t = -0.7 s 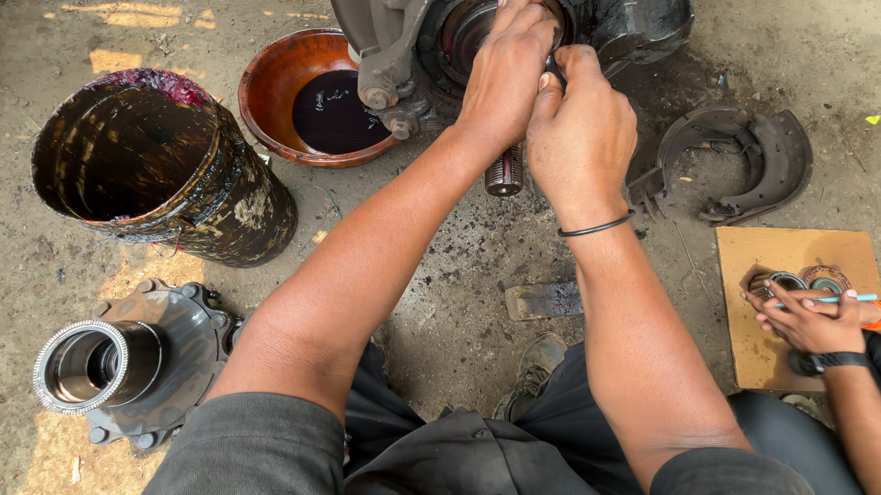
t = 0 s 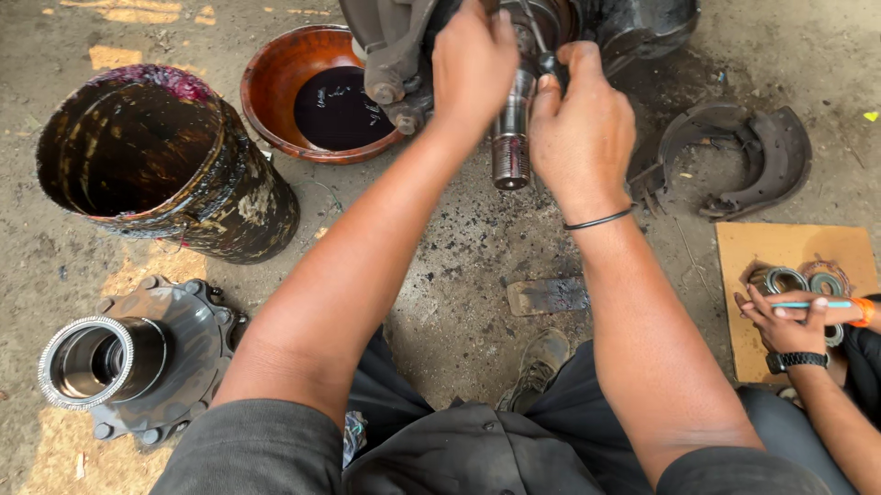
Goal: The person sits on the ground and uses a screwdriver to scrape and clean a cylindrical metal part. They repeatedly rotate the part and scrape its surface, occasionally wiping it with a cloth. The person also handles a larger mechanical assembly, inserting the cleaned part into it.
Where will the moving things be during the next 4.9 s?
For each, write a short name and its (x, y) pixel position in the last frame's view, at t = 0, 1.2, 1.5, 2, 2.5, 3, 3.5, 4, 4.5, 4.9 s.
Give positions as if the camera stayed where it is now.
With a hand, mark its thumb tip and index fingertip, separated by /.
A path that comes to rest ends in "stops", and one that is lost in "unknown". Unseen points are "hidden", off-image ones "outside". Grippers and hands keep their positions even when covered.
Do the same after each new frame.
black-handled flat screwdriver: (544, 54) (521, 79) (523, 77) (525, 78) (520, 63) (575, 141) (567, 188) (555, 178) (564, 171) (566, 172)
left hand: (505, 9)/(498, 8) outside/(516, 30) outside/(519, 27) outside/(522, 28) (524, 5)/(522, 39) (578, 58)/(571, 84) (530, 70)/(513, 80) (462, 152)/(452, 152) (503, 179)/(482, 139) (512, 186)/(477, 127)
right hand: (546, 83)/(562, 63) (529, 47)/(516, 75) (533, 41)/(519, 70) (537, 43)/(523, 73) (534, 34)/(521, 60) (577, 140)/(561, 167) (558, 209)/(558, 227) (542, 199)/(550, 214) (550, 193)/(555, 206) (551, 193)/(558, 205)

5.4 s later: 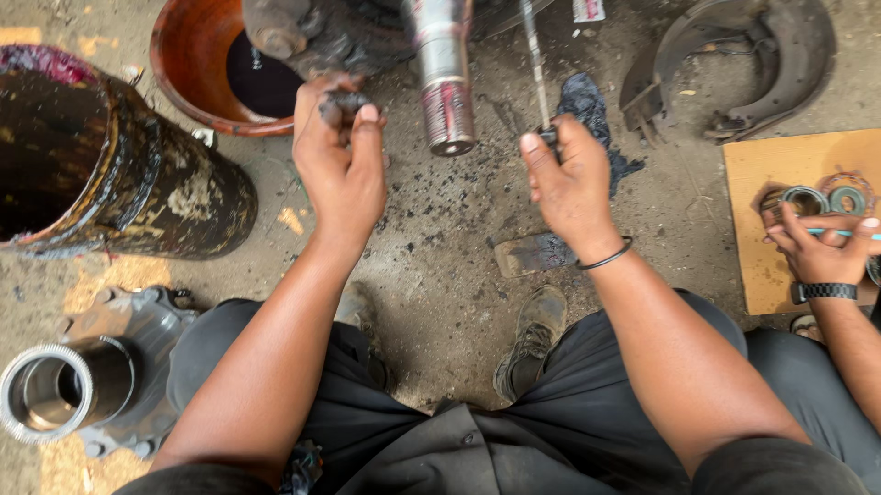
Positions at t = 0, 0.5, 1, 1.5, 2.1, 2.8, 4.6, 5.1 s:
black-handled flat screwdriver: (542, 106) (557, 109) (551, 97) (550, 101) (576, 80) outside outside hidden
left hand: (367, 105)/(364, 92) (346, 87)/(339, 86) (346, 90)/(330, 80) (366, 108)/(359, 109) (323, 85)/(315, 75) (339, 77)/outside (312, 66)/outside (312, 69)/outside
right hand: (523, 137)/(535, 150) (536, 136)/(542, 143) (532, 136)/(536, 145) (532, 134)/(538, 146) (564, 114)/(579, 101) (560, 15)/outside outside unknown

